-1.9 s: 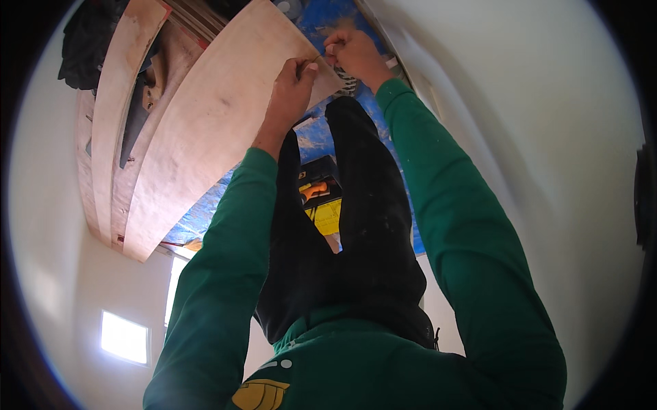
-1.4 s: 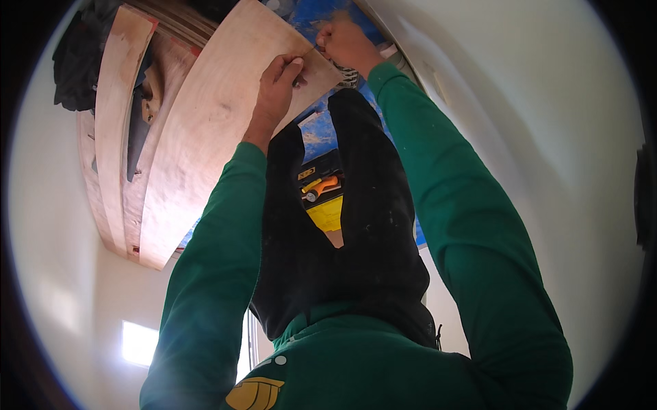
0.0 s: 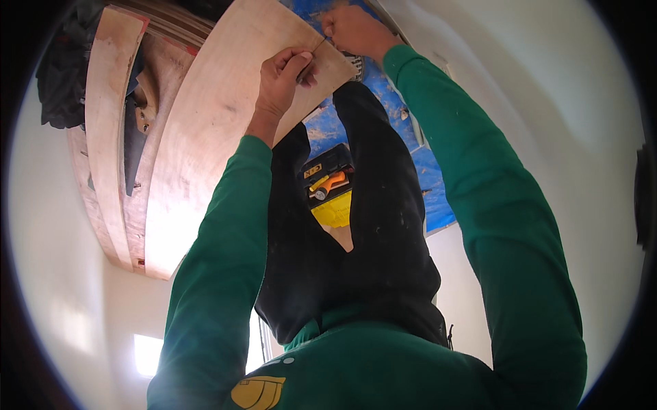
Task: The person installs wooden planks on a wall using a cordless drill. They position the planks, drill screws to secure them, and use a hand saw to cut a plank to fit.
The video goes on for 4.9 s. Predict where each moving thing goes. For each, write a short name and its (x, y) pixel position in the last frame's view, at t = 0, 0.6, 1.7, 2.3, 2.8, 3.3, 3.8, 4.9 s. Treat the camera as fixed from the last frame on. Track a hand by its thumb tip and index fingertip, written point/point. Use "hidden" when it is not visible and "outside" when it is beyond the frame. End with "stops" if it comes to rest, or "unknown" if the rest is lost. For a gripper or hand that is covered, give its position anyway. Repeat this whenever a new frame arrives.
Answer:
left hand: (306, 54)/(314, 57) (306, 53)/(313, 53) (304, 60)/(306, 62) (260, 111)/(255, 111) (191, 257)/(190, 251) (180, 310)/(179, 305) (181, 338)/(181, 335) (172, 333)/(172, 330)
right hand: (326, 29)/(326, 29) (326, 33)/(325, 31) (406, 149)/(414, 136) (415, 158)/(422, 141) (454, 120)/(459, 95) (410, 153)/(422, 113) (338, 181)/(337, 152) (218, 264)/(220, 250)

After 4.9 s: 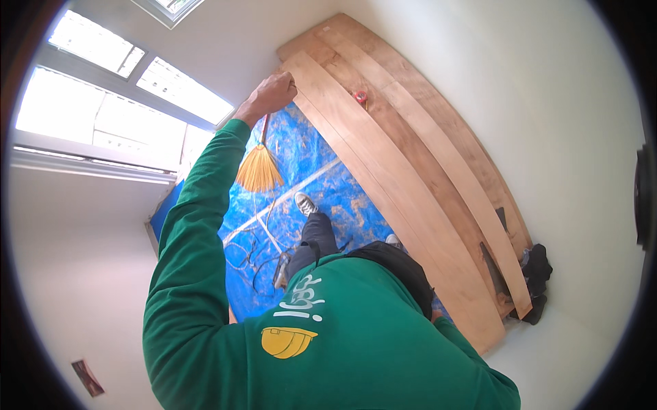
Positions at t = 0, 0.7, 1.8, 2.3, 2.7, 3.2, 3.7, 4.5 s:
left hand: (291, 84)/(289, 85) (258, 50)/(259, 51) (278, 72)/(277, 77) (279, 71)/(279, 73) stops
right hand: (403, 289)/(405, 287) (327, 267)/(334, 269) (306, 90)/(313, 90) (312, 105)/(316, 104) stops

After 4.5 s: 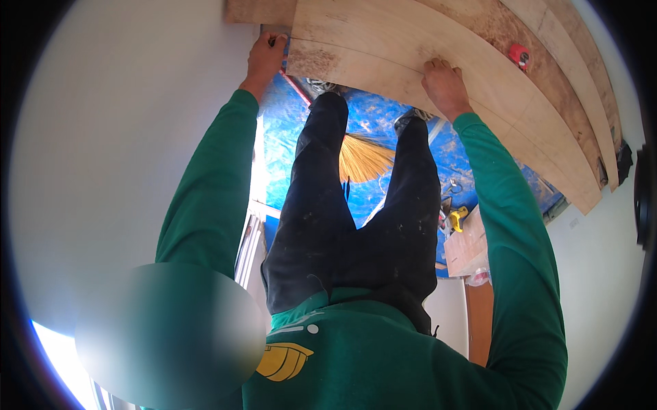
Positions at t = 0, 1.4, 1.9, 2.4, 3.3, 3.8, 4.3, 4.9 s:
dark chalk line reel: (272, 41) outside (575, 247) (549, 323) (580, 298) (593, 288) (604, 265) (600, 272)
right hand: (430, 77)/(430, 73) (449, 242)/(448, 243) (544, 317)/(559, 304) (566, 330)/(565, 325) (585, 298)/(590, 294) (603, 287)/(604, 284) (607, 266)/(613, 260) (608, 269)/(613, 256)

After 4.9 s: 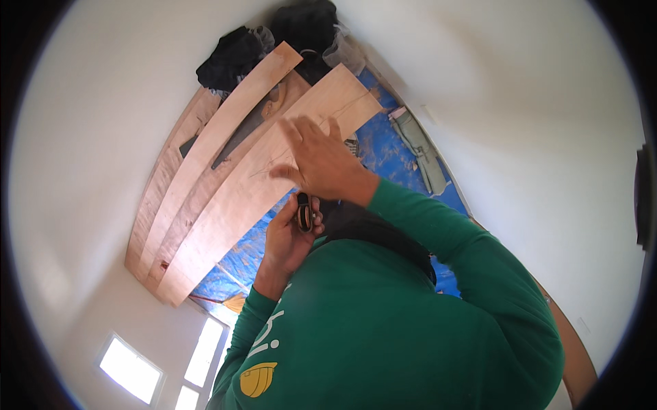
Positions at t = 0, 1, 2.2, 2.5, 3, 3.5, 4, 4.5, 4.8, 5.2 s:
dark chalk line reel: (305, 214) (340, 184) (356, 226) (333, 203) (340, 216) (355, 231) (351, 233) hidden hidden hidden
left hand: (282, 205)/(307, 191) (351, 154)/(366, 149) (334, 224)/(346, 208) (312, 208)/(321, 190) (312, 193)/(319, 165) (323, 200)/(334, 167) (317, 204)/(321, 167) (325, 203)/(331, 175) (303, 211)/(311, 182) (318, 217)/(315, 189)
right hand: (268, 197)/(275, 138) (334, 162)/(318, 118) (304, 83)/(304, 86) (311, 177)/(289, 154) (325, 250)/(268, 195) (321, 269)/(260, 197) (316, 280)/(243, 218) (323, 275)/(257, 219) (332, 280)/(264, 229) (317, 269)/(256, 230)

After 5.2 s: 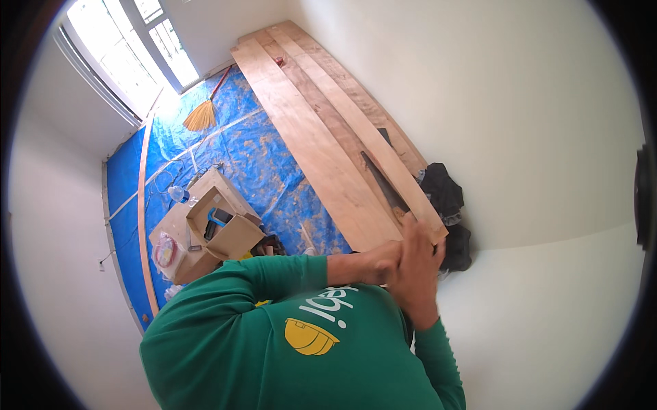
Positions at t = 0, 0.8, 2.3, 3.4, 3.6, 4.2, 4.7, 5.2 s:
dark chalk line reel: hidden hidden (369, 263) hidden hidden (408, 163) stops
left hand: (417, 251)/(428, 251) (408, 253)/(423, 250) (384, 241)/(394, 251) (407, 161)/(405, 152) (409, 164)/(405, 157) (332, 185)/(329, 182) (257, 287)/(256, 287) (279, 266)/(283, 273)
right hand: (394, 246)/(426, 211) (388, 248)/(421, 218) (377, 222)/(412, 203) (333, 285)/(343, 299) (331, 285)/(342, 300) (343, 285)/(355, 296) (370, 296)/(380, 289) (365, 300)/(376, 286)

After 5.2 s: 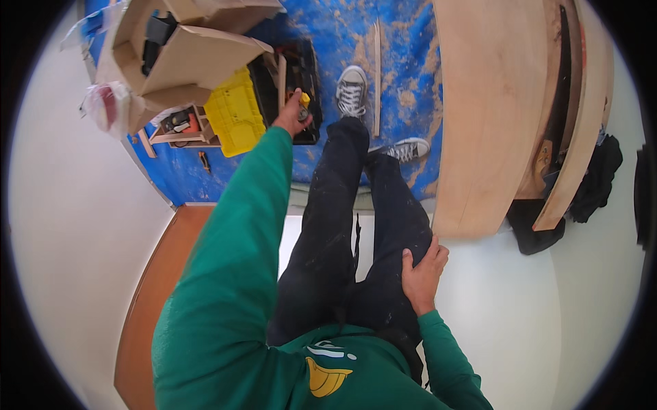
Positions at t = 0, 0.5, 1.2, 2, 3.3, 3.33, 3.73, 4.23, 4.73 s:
orange cordless drill: (304, 113) (311, 164) (475, 288) (440, 273) (450, 246) (449, 249) (436, 274) (472, 287) (481, 288)
wide plywood plank: (488, 67) (488, 67) (488, 67) (488, 67) (423, 33) (421, 35) (385, 38) (400, 50) (416, 68)
left hand: (298, 89)/(303, 98) (278, 190)/(304, 188) (417, 170)/(405, 150) (522, 2)/outside outside outside outside (373, 65)/(377, 73) (405, 74)/(413, 81)
right hand: (404, 253)/(433, 236) (358, 243)/(357, 225) (457, 283)/(457, 260) (428, 262)/(430, 254) (449, 232)/(450, 233) (446, 234)/(446, 235) (432, 255)/(431, 252) (466, 271)/(462, 268) (477, 276)/(473, 271)

